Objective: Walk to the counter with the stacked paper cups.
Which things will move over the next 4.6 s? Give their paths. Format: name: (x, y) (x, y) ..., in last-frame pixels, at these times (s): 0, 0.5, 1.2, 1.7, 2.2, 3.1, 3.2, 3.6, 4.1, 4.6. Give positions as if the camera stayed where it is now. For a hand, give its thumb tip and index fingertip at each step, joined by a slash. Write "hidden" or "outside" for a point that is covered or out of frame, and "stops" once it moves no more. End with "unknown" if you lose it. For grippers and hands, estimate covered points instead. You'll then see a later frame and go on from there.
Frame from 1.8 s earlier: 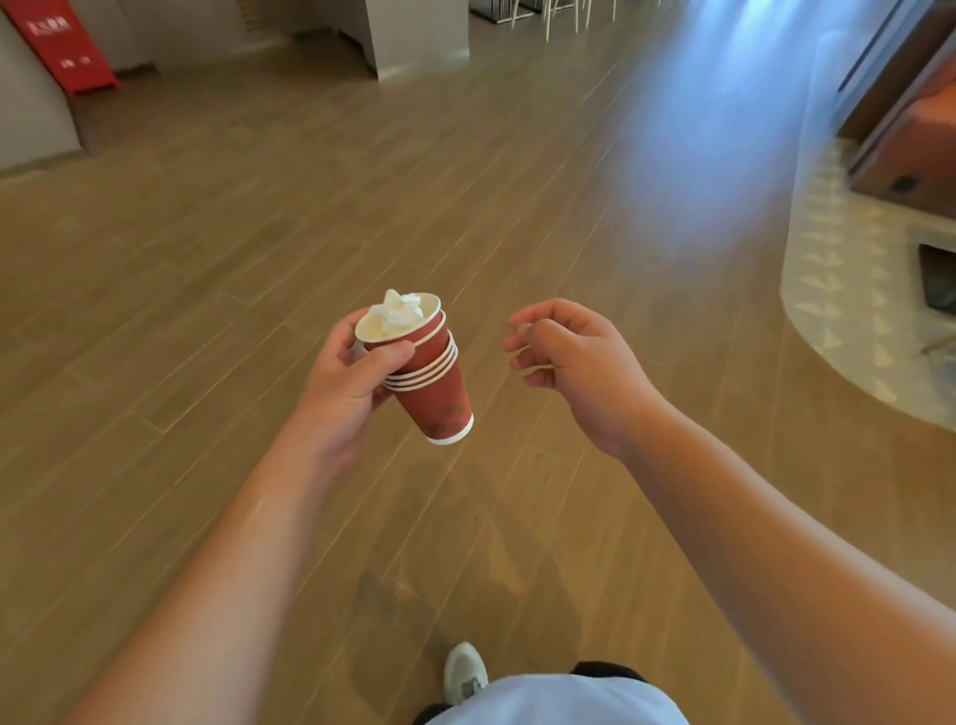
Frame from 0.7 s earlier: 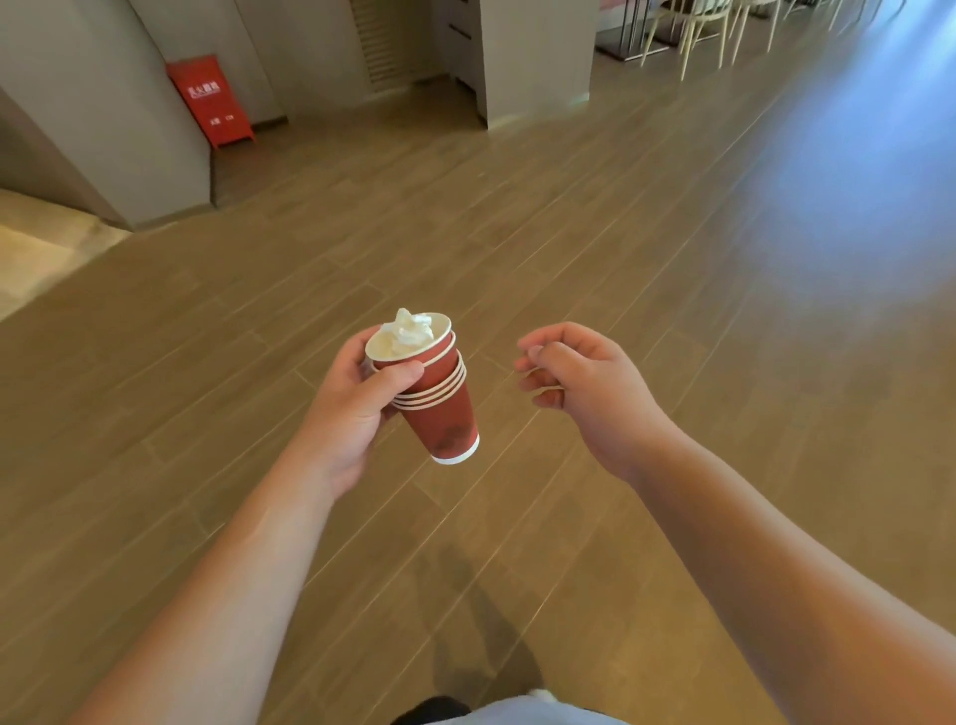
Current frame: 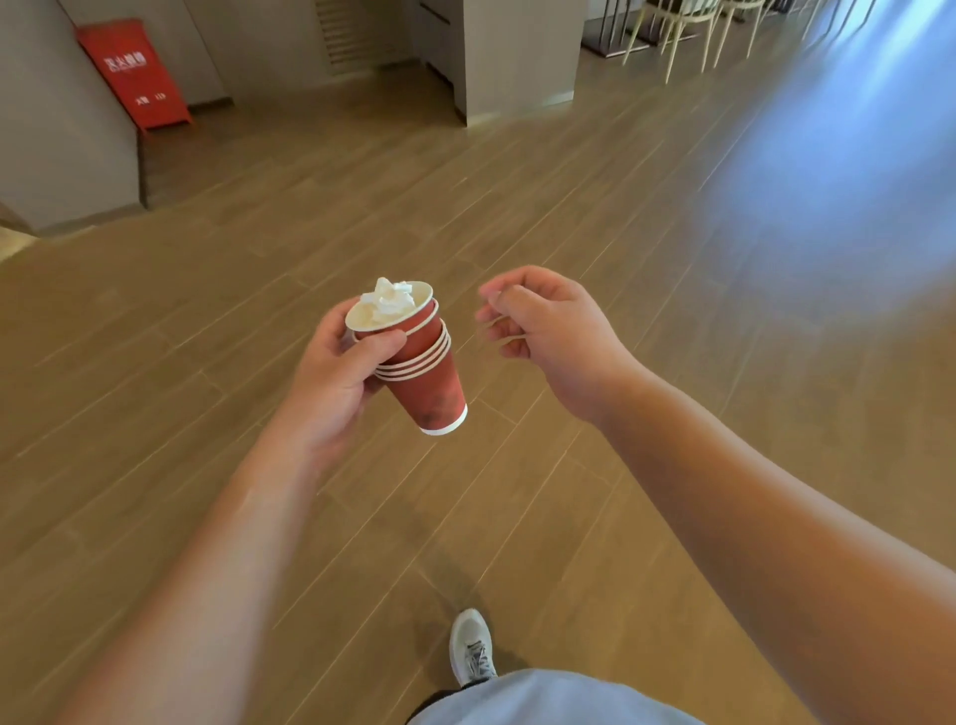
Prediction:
stack of red paper cups with crumpled tissue: (415, 359) (383, 193) (430, 58) (368, 46) (305, 1) outside outside outside outside outside
left hand: (400, 341)/(386, 299) (371, 168)/(364, 151) (425, 35)/(415, 34) (362, 25)/(355, 31) outside outside outside outside outside outside
right hand: (493, 298)/(481, 296) (445, 153)/(431, 148) (481, 21)/(473, 19) (411, 13)/(403, 13) outside outside outside outside outside outside

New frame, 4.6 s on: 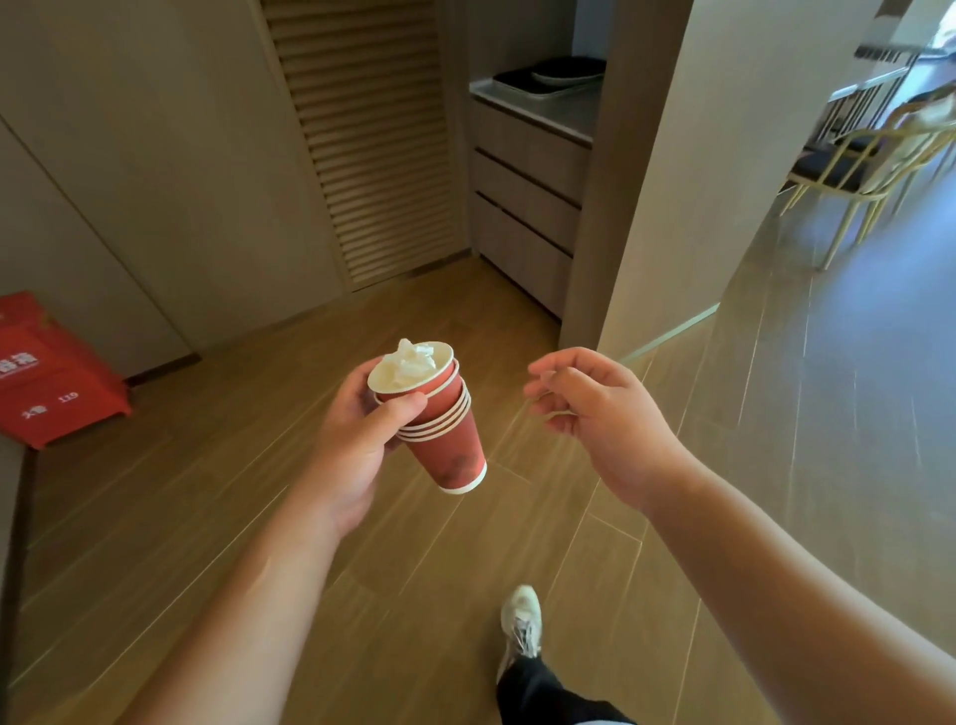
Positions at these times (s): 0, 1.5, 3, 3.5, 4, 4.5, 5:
stack of red paper cups with crumpled tissue: (436, 417) (363, 122) (476, 63) (479, 43) (515, 52) (558, 61) (592, 69)
left hand: (421, 405)/(414, 363) (354, 102)/(358, 103) (473, 48)/(477, 48) (473, 25)/(486, 30) (510, 38)/(522, 37) (554, 50)/(566, 47) (588, 53)/(603, 58)
right hand: (549, 376)/(526, 371) (400, 100)/(392, 96) (510, 53)/(503, 47) (498, 36)/(494, 33) (526, 44)/(524, 42) (570, 52)/(568, 50) (590, 62)/(588, 55)

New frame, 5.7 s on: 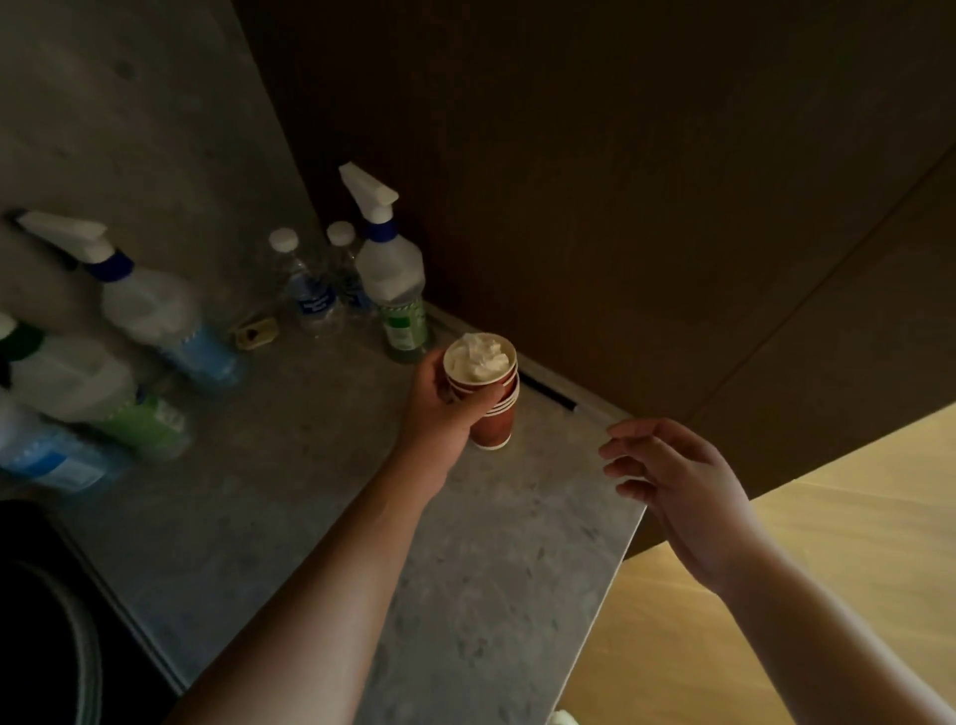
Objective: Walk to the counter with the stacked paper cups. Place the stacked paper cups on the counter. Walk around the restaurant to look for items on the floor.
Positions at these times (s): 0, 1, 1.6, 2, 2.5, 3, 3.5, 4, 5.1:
left hand: (504, 395)/(468, 353) (495, 399)/(484, 352) (657, 545)/(655, 494) outside outside outside outside outside outside
right hand: (630, 446)/(608, 439) (682, 454)/(659, 449) (889, 619)/(867, 606) outside outside outside outside outside outside

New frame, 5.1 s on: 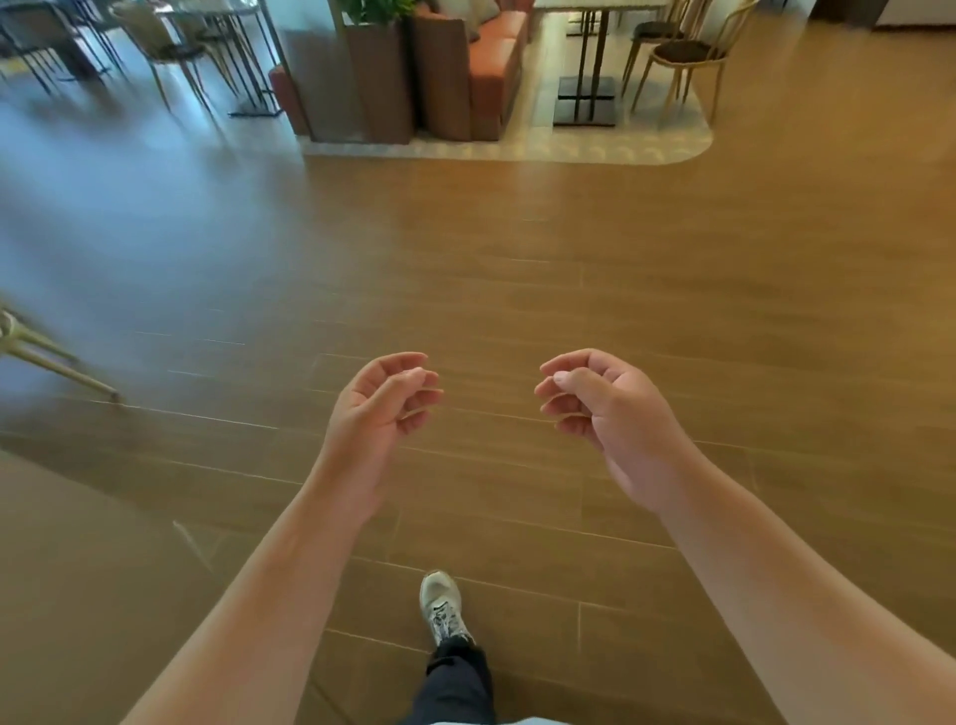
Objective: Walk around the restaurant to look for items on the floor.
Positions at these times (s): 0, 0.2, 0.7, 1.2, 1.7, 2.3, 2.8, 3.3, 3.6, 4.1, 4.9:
left hand: (422, 375)/(426, 359) (368, 309)/(372, 299) (251, 184)/(257, 178) (227, 143)/(230, 141) (207, 77)/(205, 73) (151, 77)/(151, 69) (90, 36)/(92, 35) (107, 33)/(108, 33) (133, 14)/(133, 13) (117, 0)/(118, 2) outside
right hand: (559, 379)/(544, 373) (476, 303)/(460, 296) (332, 177)/(317, 170) (296, 137)/(283, 127) (268, 64)/(258, 56) (203, 61)/(193, 55) (145, 35)/(135, 30) (151, 30)/(142, 25) (172, 8)/(164, 3) outside outside

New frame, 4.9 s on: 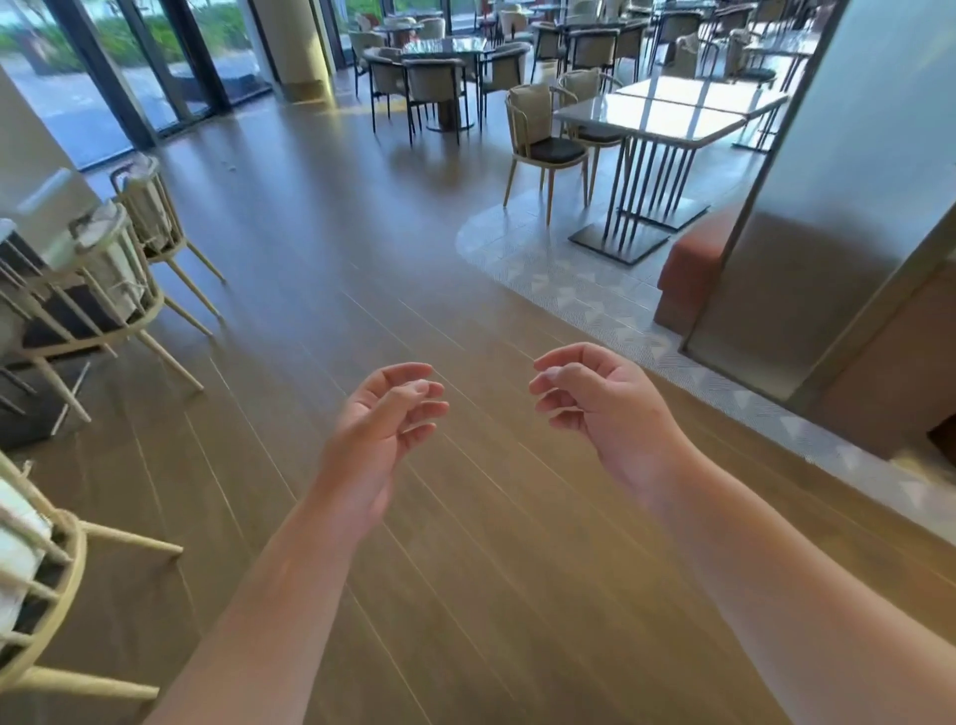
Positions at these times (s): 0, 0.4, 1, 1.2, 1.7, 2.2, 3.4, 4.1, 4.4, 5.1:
left hand: (427, 387)/(428, 370) (406, 286)/(411, 276) (389, 183)/(389, 178) (345, 191)/(349, 181) (266, 159)/(270, 152) (256, 134)/(259, 129) (281, 92)/(282, 89) (233, 62)/(235, 63) (224, 64)/(226, 66) (222, 50)/(223, 52)
right hand: (550, 376)/(536, 370) (505, 277)/(493, 269) (452, 164)/(445, 154) (411, 162)/(403, 153) (318, 137)/(310, 131) (304, 124)/(295, 117) (314, 81)/(308, 76) (257, 61)/(252, 57) (249, 72)/(243, 68) (240, 53)/(236, 50)

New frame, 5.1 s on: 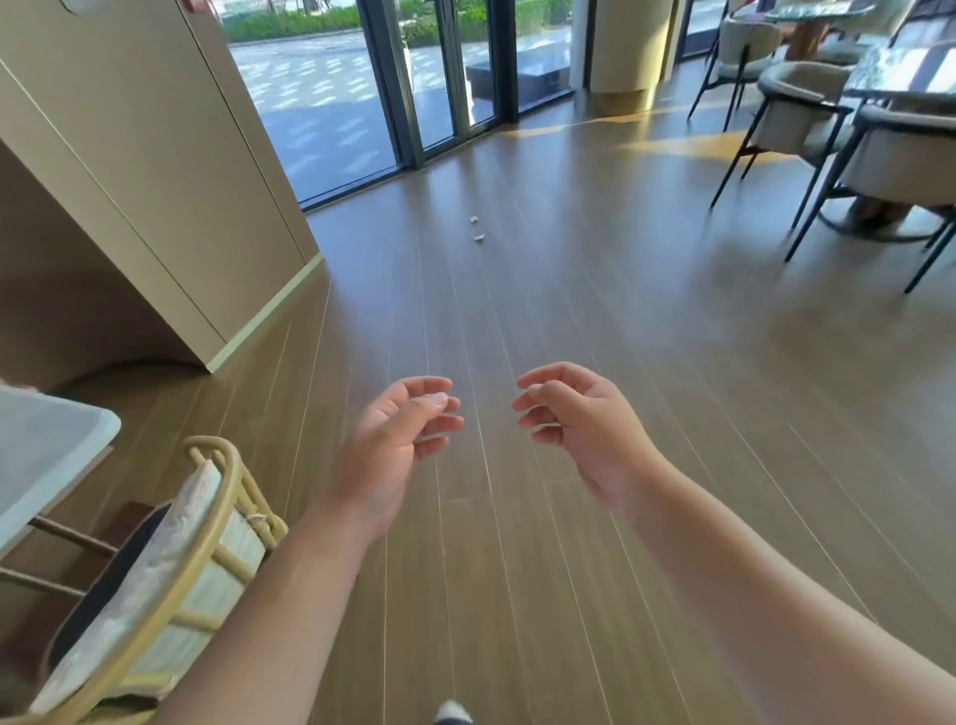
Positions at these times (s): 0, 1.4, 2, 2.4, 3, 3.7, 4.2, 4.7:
left hand: (441, 401)/(451, 387) (451, 163)/(456, 165) (482, 105)/(483, 105) (457, 105)/(458, 106) (439, 86)/(441, 83) (456, 65)/(459, 62) (447, 79)/(449, 77) (451, 93)/(453, 92)
right hand: (532, 394)/(516, 386) (500, 158)/(492, 151) (511, 102)/(506, 95) (483, 104)/(478, 99) (462, 83)/(457, 79) (478, 61)/(475, 58) (474, 69)/(471, 66) (467, 82)/(464, 80)

